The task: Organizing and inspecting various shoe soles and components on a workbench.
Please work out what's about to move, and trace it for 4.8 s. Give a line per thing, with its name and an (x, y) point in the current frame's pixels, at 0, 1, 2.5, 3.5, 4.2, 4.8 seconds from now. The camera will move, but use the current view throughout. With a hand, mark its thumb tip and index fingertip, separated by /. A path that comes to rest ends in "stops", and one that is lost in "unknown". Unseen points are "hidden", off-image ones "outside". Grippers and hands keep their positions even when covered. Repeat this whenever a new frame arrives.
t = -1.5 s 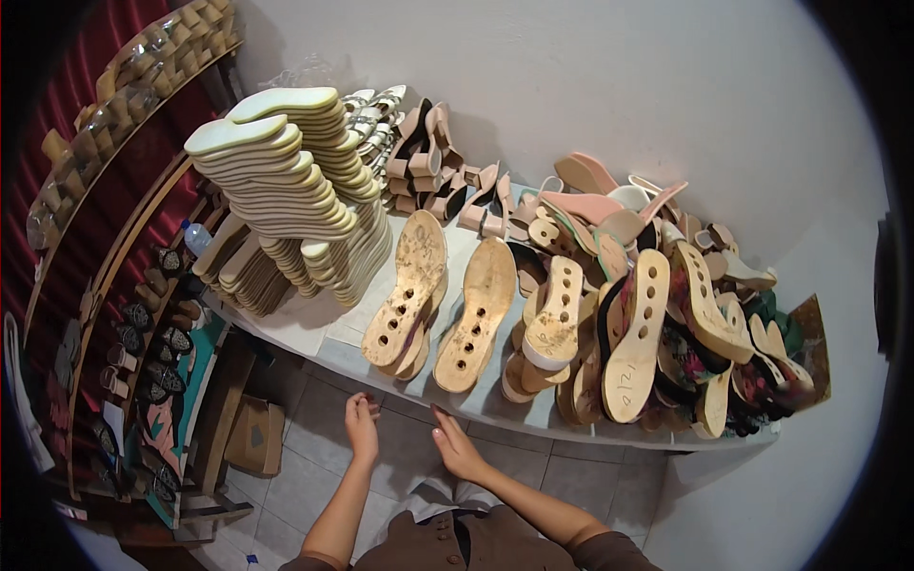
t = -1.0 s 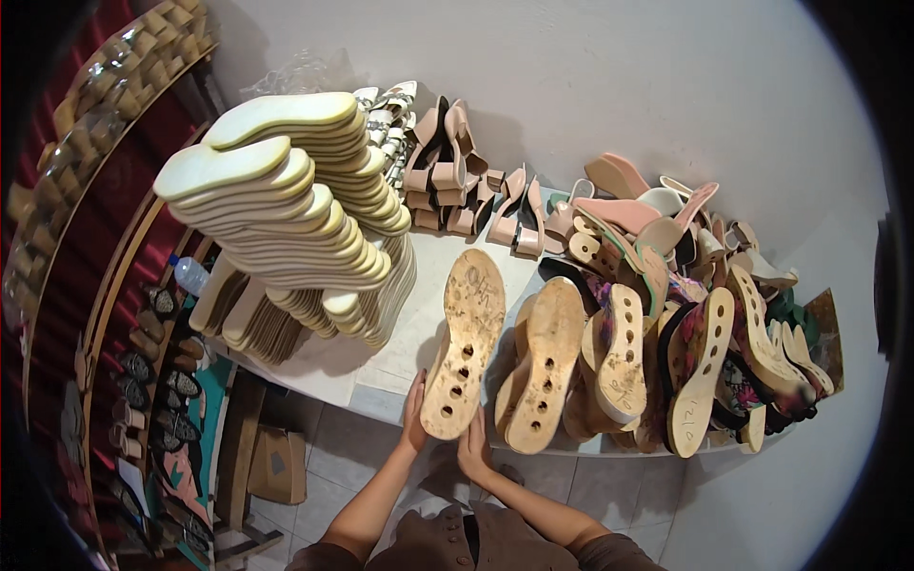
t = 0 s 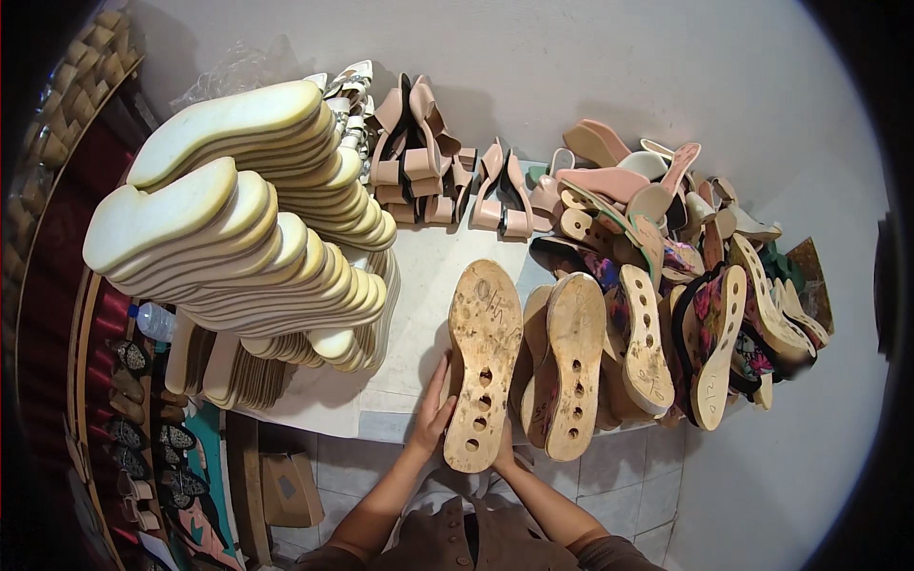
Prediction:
stack of wooden sandals with stained top sole: (480, 365) (468, 363) (453, 371) (444, 379) stops
left hand: (455, 398)/(447, 357) (437, 384)/(444, 362) (414, 388)/(408, 349) (408, 397)/(415, 353) (394, 397)/(416, 370) (456, 469)/(468, 467)
right hand: (471, 421)/(485, 391) (483, 408)/(482, 379) (484, 402)/(479, 361) (478, 401)/(476, 360) (473, 400)/(467, 368) (550, 449)/(540, 438)

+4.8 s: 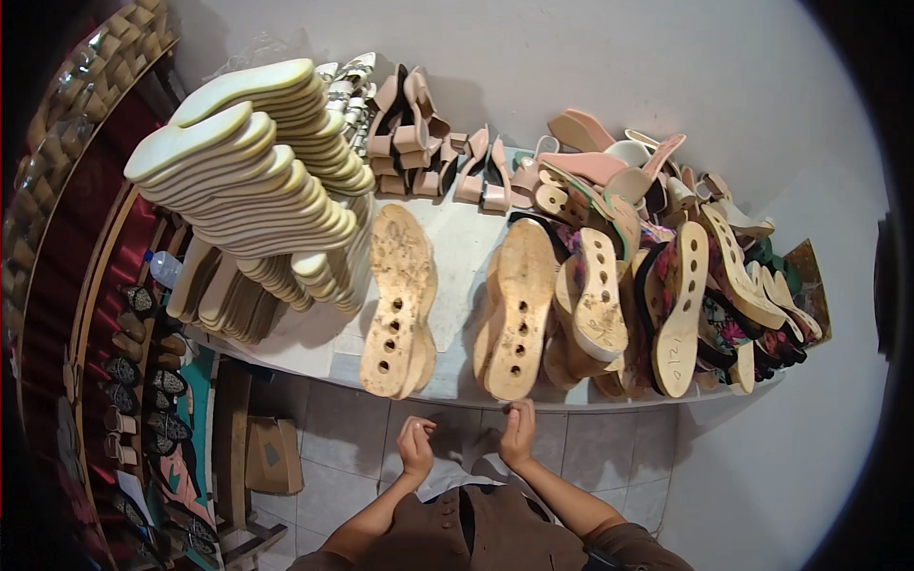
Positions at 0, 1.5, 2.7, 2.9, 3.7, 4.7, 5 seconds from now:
stack of wooden sandals with plain tan top sole: (517, 310) (489, 322) stops
stack of wooden sandals with white strap: (594, 304) (594, 304) (594, 304) (592, 306) (580, 323) (569, 327) (571, 326)
left hand: (418, 422)/(431, 423) (436, 382)/(457, 363) (513, 380)/(520, 367) (506, 347)/(518, 337) (503, 367)/(514, 360) (496, 365)/(507, 359) (492, 369)/(504, 360)
right hand: (511, 412)/(504, 400) (480, 366)/(481, 350) (576, 380)/(569, 370) (579, 357)/(568, 344) (562, 364)/(542, 352) stops

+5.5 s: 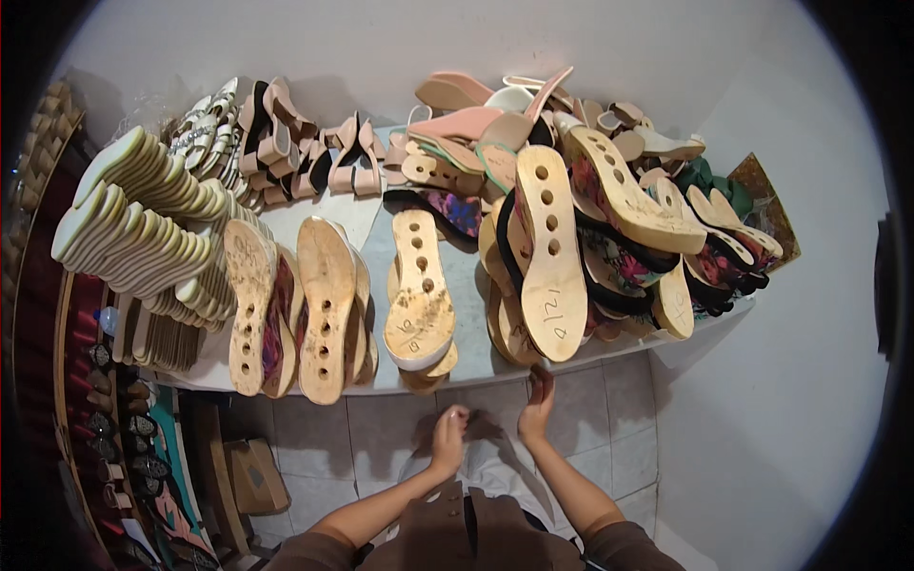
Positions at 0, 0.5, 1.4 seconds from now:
stack of floral-strap wooden sandals marked 1210: (544, 257) (518, 260) (512, 266)
left hand: (452, 413)/(464, 412) (461, 337)/(466, 327) (469, 344)/(473, 340)
right hand: (538, 380)/(536, 368) (516, 363)/(517, 343) (514, 360)/(513, 330)

